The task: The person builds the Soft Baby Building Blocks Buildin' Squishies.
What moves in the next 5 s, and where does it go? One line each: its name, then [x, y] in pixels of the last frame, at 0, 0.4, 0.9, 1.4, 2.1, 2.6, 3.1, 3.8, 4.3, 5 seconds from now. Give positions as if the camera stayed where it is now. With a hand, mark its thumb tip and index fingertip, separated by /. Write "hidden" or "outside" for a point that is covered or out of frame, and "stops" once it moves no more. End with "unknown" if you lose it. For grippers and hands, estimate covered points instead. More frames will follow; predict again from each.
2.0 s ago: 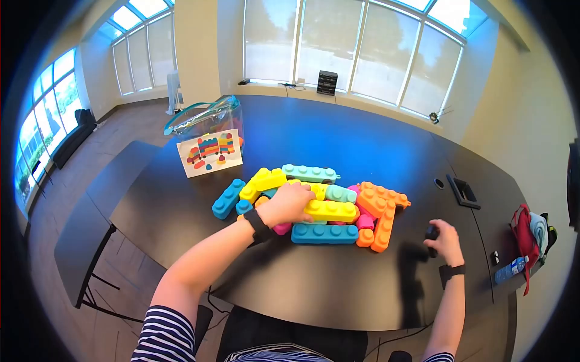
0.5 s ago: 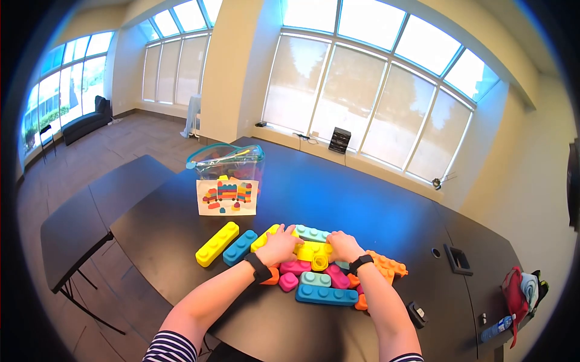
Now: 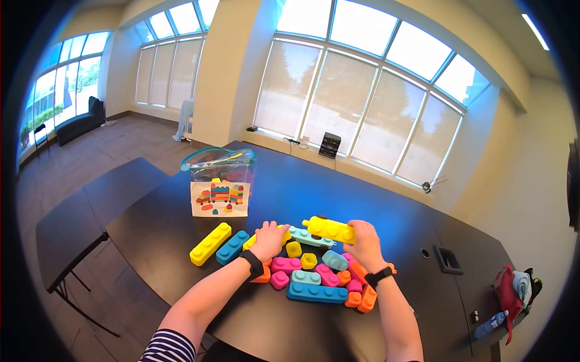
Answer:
yellow wheeled base: [330, 230] [360, 263] [304, 323] [302, 323] [305, 323] [302, 320] stops
small pink block: [279, 280] [279, 280] [279, 280] [280, 279] [278, 307] [274, 311] stops
orange two-stud block: [364, 268] [364, 268] [364, 268] [364, 268] [364, 268] [364, 268] [364, 268] [366, 241] [347, 244] [348, 242]
pink three-stud block: hidden hidden hidden hidden hidden hidden hidden [356, 270] [356, 270] [359, 255]
left hand: [274, 243]/[288, 225] [302, 254]/[316, 233] [236, 240]/[239, 229] [277, 281]/[270, 268] [275, 320]/[290, 301] [276, 320]/[288, 305] [273, 321]/[285, 305] stops
right hand: [347, 241]/[349, 227] [363, 284]/[368, 260] [321, 336]/[318, 316] [318, 336]/[315, 314] [320, 340]/[323, 316] [314, 337]/[314, 312] [321, 327]/[323, 308] [368, 247]/[371, 235] [351, 248]/[352, 241] [361, 266]/[369, 252]

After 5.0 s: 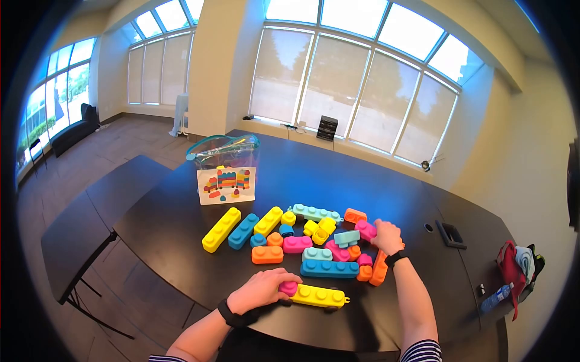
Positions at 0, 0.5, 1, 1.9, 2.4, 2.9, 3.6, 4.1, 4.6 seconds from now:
pink three-stud block: [366, 230] [330, 284] [318, 291] [320, 293] [319, 292] [318, 292] [318, 292] [315, 297] [314, 298]
small yellow block: [288, 218] [288, 218] [288, 218] [288, 218] [288, 218] [288, 218] [294, 218] [287, 281] [288, 282]
left hand: [290, 299]/[299, 282] [289, 299]/[292, 274] [289, 300]/[293, 278] [285, 299]/[291, 277] [284, 298]/[289, 277] [285, 298]/[290, 277] [284, 297]/[288, 277] [284, 299]/[285, 278] [286, 298]/[284, 279]
right hand: [369, 241]/[375, 227] [338, 295]/[334, 275] [327, 301]/[322, 283] [352, 263]/[348, 250] [340, 243]/[339, 231] [311, 222]/[298, 214] [298, 225]/[294, 213] [294, 289]/[283, 274] [295, 291]/[283, 279]

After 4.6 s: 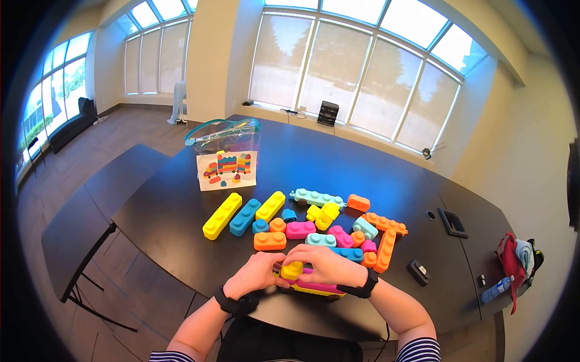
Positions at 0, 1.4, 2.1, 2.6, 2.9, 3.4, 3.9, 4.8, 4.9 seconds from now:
pink three-stud block: [318, 286] [328, 281] [330, 282] [328, 286] [324, 287] [324, 288] [321, 288] stops
small yellow block: [292, 270] [309, 273] [310, 273] [310, 273] [307, 272] [307, 272] [303, 272] stops
light blue two-stud block: [320, 240] [320, 240] [321, 239] [340, 275] [335, 276] [333, 277] stops
left hand: [290, 286]/[288, 266] [288, 286]/[289, 266] [299, 290]/[302, 265] [307, 288]/[308, 259] [304, 286]/[306, 262] [304, 285]/[305, 264] [300, 285]/[301, 264] stops
right hand: [300, 279]/[287, 266] [329, 248]/[322, 234] [330, 242]/[324, 231] [353, 281]/[347, 265] [346, 283]/[339, 267] [344, 285]/[336, 270] [341, 284]/[334, 269] [368, 227]/[365, 219] [366, 233]/[359, 225]

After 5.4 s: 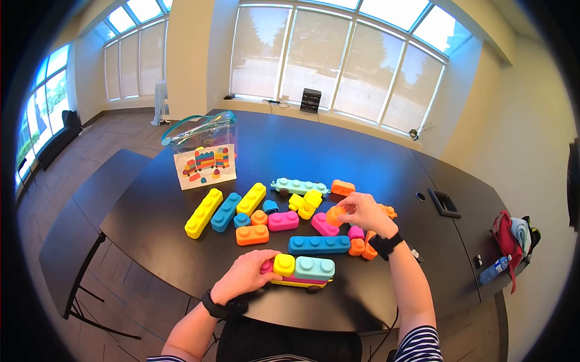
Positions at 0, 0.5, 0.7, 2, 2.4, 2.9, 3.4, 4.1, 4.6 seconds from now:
light blue two-stud block: [314, 268] [316, 273] [317, 272] [318, 272] [314, 276] [312, 277] [313, 277] [312, 278] [307, 278]
small orange block: [336, 215] [308, 261] [307, 262] [307, 262] [307, 262] [306, 262] [308, 262] [307, 262] [302, 263]
small orange block: [356, 247] hidden hidden [359, 246] [332, 260] [328, 264] [326, 262] [327, 263] [321, 263]
right hand: [341, 219]/[339, 210] [309, 263]/[312, 251] [310, 267]/[311, 254] [361, 246]/[362, 239] [338, 262]/[334, 248] [329, 268]/[328, 255] [307, 275]/[304, 249] [308, 275]/[306, 250] [304, 276]/[301, 251]

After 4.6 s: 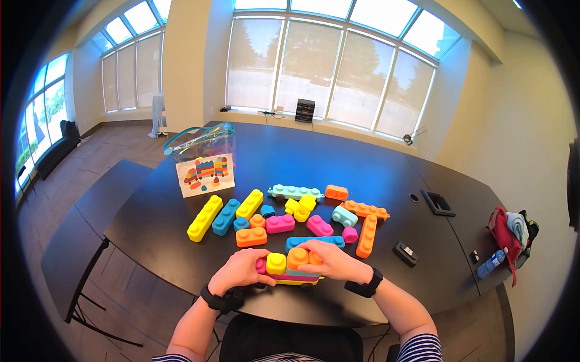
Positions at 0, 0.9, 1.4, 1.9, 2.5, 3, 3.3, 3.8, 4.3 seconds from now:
yellow wheeled base: [294, 282] [285, 279] [284, 279] [285, 278] [258, 182] [257, 184] [256, 188] stops
small pink block: [261, 266] hidden hidden hidden hidden hidden hidden [236, 184] [236, 184]
pink three-stud block: [296, 278] [287, 276] [286, 277] [287, 276] [258, 175] [259, 177] [260, 183] stops
small yellow block: [275, 263] [267, 263] [268, 264] [267, 262] [236, 164] [247, 169] [246, 175] stops
light blue two-stud block: [303, 273] [297, 273] [295, 274] [296, 272] [264, 166] [266, 169] [265, 175] stops
small orange block: [297, 259] [288, 259] [289, 259] [288, 257] [254, 152] [259, 159] [259, 165] stops
small orange block: [315, 259] [310, 259] [311, 260] [310, 258] [272, 150] [271, 158] [270, 164] stops
light blue wheeled base: [295, 192] [289, 190] [295, 200] [299, 199] [350, 197] [374, 233] [371, 242] [345, 260] [304, 276]
left hand: [275, 284]/[270, 259] [267, 285]/[261, 264] [267, 286]/[261, 266] [266, 284]/[260, 265] [235, 194]/[232, 171] [245, 190]/[239, 175] [245, 197]/[239, 183] [236, 187]/[232, 170] [232, 249]/[228, 234]
right hand: [299, 270]/[297, 248] [288, 198]/[291, 184] [304, 210]/[297, 198] [305, 211]/[305, 199] [353, 215]/[353, 193] [371, 251]/[374, 227] [368, 261]/[371, 237] [354, 275]/[351, 252] [310, 287]/[303, 267]

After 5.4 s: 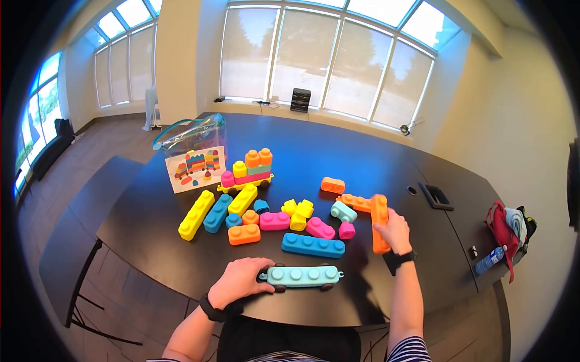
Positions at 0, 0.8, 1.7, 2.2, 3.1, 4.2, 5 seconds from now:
light blue wheeled base: [303, 276] [303, 284] [293, 285] stops
long orange block: [380, 224] [306, 273] [291, 272] stops
small teal block: [233, 220] [233, 220] [233, 220] [233, 220] [246, 221] [274, 268] [273, 267]
left hand: [275, 290]/[272, 266] [278, 286]/[274, 269] [275, 283]/[278, 258] [248, 264]/[257, 241] [242, 224]/[241, 212] [275, 272]/[278, 257] [274, 282]/[281, 256]
right hand: [373, 226]/[384, 213] [323, 281]/[312, 260] [302, 283]/[293, 260] stops

